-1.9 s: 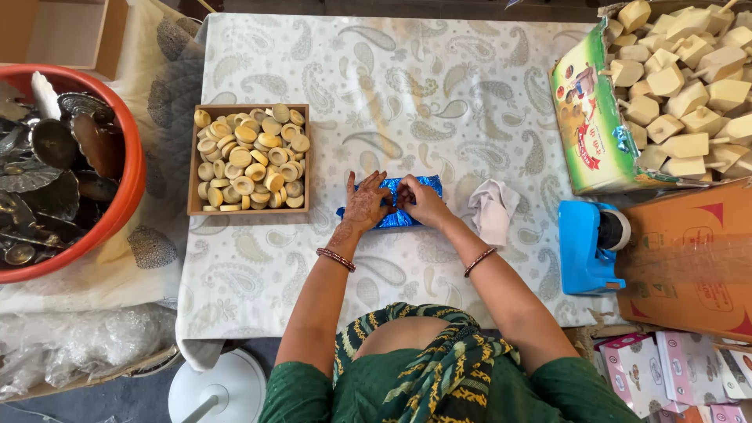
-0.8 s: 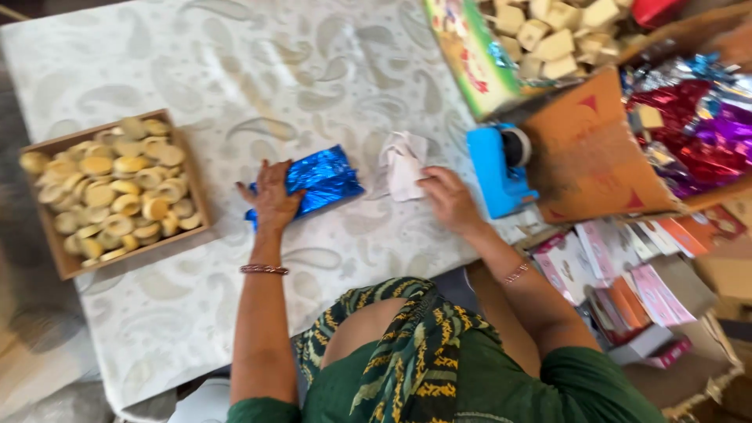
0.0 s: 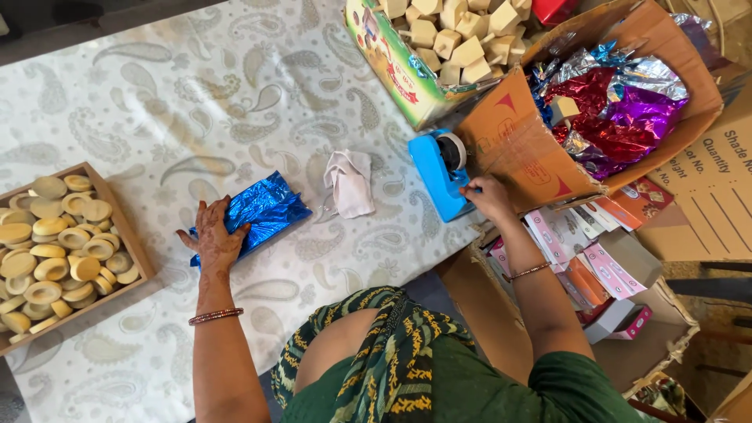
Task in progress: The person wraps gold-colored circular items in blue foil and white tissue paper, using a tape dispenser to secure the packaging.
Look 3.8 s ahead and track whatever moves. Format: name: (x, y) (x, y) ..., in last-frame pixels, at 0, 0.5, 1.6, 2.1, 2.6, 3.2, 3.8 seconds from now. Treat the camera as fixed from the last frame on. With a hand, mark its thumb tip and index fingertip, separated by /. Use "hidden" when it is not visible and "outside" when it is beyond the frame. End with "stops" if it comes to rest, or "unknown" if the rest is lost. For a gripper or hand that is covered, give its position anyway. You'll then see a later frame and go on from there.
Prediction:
right hand: (460, 190)/(469, 190) (450, 181)/(459, 173) (454, 163)/(464, 159) (462, 177)/(469, 172) (471, 172)/(468, 168) (456, 159)/(467, 143) (458, 165)/(465, 153)

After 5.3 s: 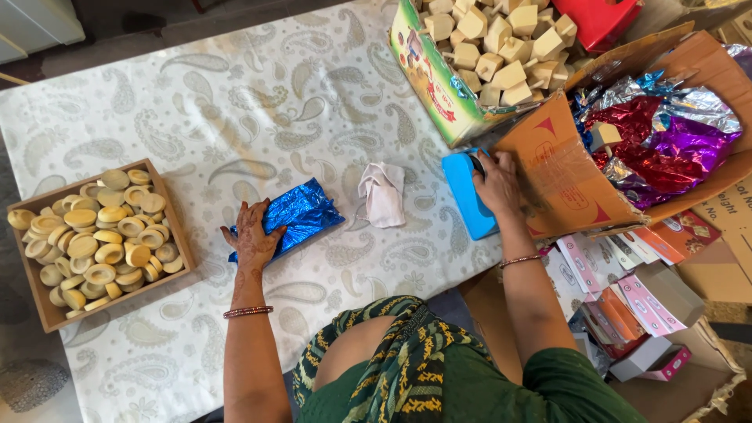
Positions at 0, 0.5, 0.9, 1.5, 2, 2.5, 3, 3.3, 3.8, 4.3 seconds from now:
strip of clear tape: hidden hidden hidden (489, 188) (502, 213) (503, 216) (510, 231) (509, 224) (508, 235) (472, 252)
right hand: (474, 173)/(481, 150) (486, 162)/(488, 159) (476, 154)/(478, 155) (494, 192)/(496, 186) (509, 225)/(509, 220) (515, 229)/(513, 224) (518, 235)/(518, 231) (520, 225)/(526, 226) (510, 232)/(510, 230) (471, 256)/(472, 252)

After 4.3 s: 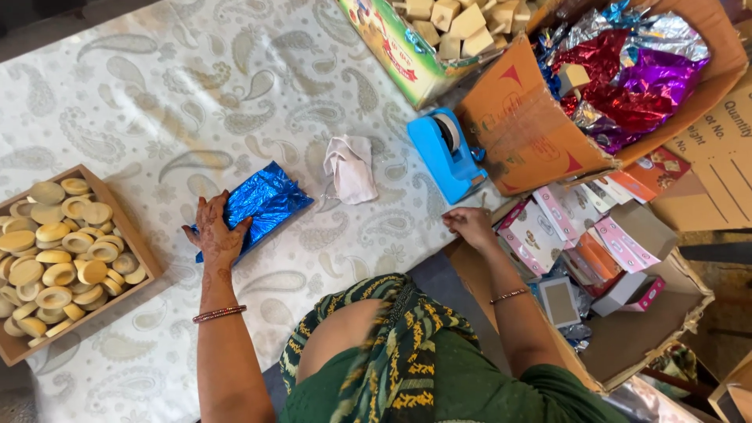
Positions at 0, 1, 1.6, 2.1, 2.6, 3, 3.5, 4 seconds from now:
box wrapped in blue foil: (255, 210) (254, 212) (253, 213) (250, 212) (243, 221) (250, 219) stops
strip of clear tape: (445, 217) (489, 180) (473, 170) (474, 198) (422, 228) (275, 227) (257, 212) (250, 219)
right hand: (445, 221)/(445, 218) (500, 192)/(500, 173) (473, 169)/(473, 169) (480, 190)/(480, 189) (424, 227)/(424, 225) (277, 233)/(277, 232) (258, 213)/(258, 209) (258, 222)/(257, 215)

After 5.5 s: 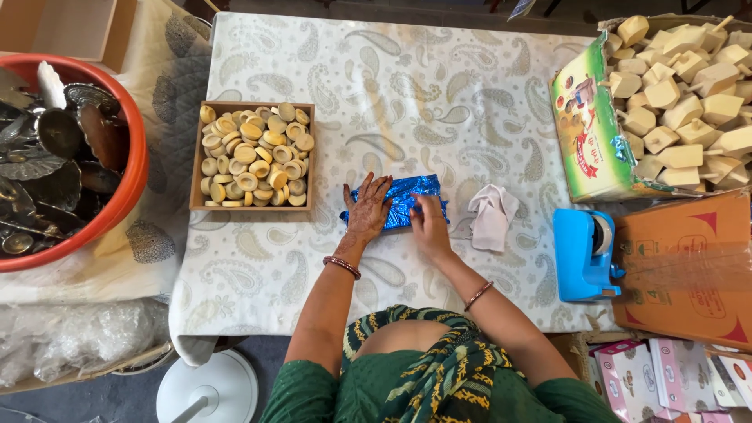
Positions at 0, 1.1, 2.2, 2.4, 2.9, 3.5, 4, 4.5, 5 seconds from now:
box wrapped in blue foil: (394, 203) (404, 216) (414, 233) stops
left hand: (390, 203)/(390, 178) (388, 233)/(367, 201) (400, 244)/(404, 229) (400, 241)/(403, 226) (400, 242)/(405, 226) (406, 237)/(402, 226) (403, 241)/(405, 229) (409, 236)/(399, 213) (405, 228)/(403, 208)
right hand: (409, 212)/(412, 196) (420, 223)/(429, 197) (430, 242)/(432, 234) (430, 246)/(447, 212) (437, 237)/(435, 220) (427, 234)/(431, 221) (432, 235)/(432, 225) (430, 227)/(440, 206) (422, 221)/(422, 214)

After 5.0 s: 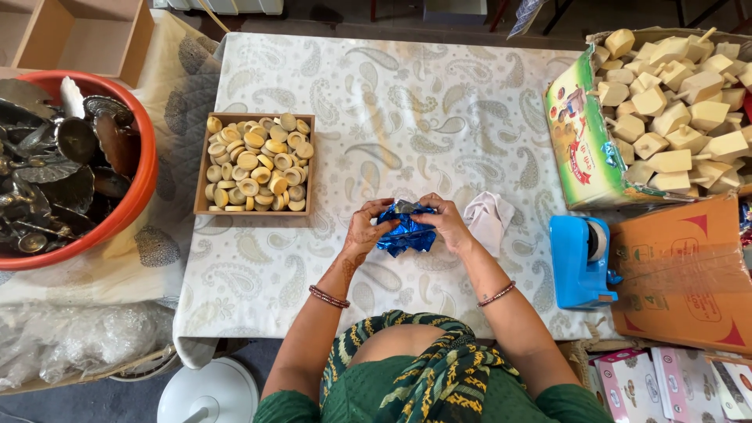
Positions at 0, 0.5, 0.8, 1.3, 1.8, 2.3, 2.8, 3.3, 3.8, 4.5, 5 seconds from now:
left hand: (396, 224)/(394, 204) (389, 224)/(397, 214) (393, 225)/(396, 216) (393, 230)/(397, 223) (392, 232)/(398, 228) stops
right hand: (413, 217)/(413, 211) (414, 234)/(408, 214) (417, 231)/(407, 212) (416, 223)/(410, 217) (409, 232)/(412, 225) (457, 193)/(455, 191) (536, 224)/(536, 225) (471, 214)/(475, 204) (418, 226)/(405, 219) (467, 183)/(465, 181) (513, 252)/(520, 241)

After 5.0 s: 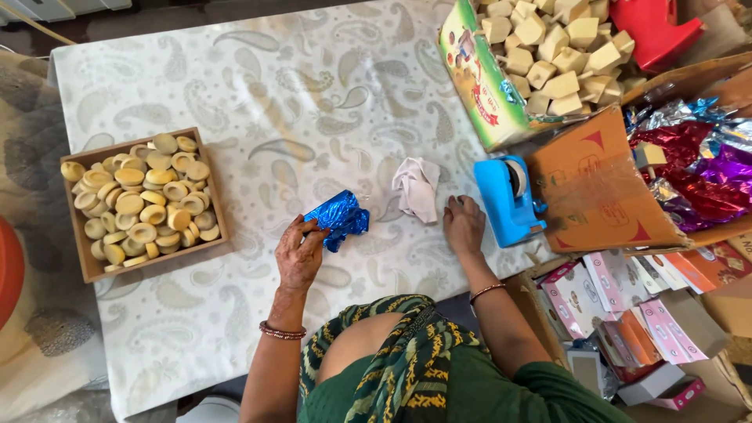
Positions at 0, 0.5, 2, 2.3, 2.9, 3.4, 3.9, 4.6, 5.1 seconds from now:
box wrapped in blue foil: (337, 219) (331, 227) (328, 231) (332, 230) (332, 221) (323, 215) (327, 214) (324, 208) (311, 210)
left hand: (323, 234)/(327, 231) (321, 239)/(325, 236) (322, 241)/(320, 239) (326, 242)/(321, 236) (318, 229)/(317, 213) (314, 223)/(313, 224) (324, 222)/(315, 223) (321, 207)/(314, 199) (303, 213)/(294, 204)
right hand: (447, 211)/(450, 198) (343, 220)/(329, 215) (334, 227)/(331, 221) (348, 230)/(332, 217) (341, 213)/(332, 208) (338, 212)/(331, 209) (338, 215)/(340, 211) (360, 213)/(336, 199) (520, 218)/(526, 210)

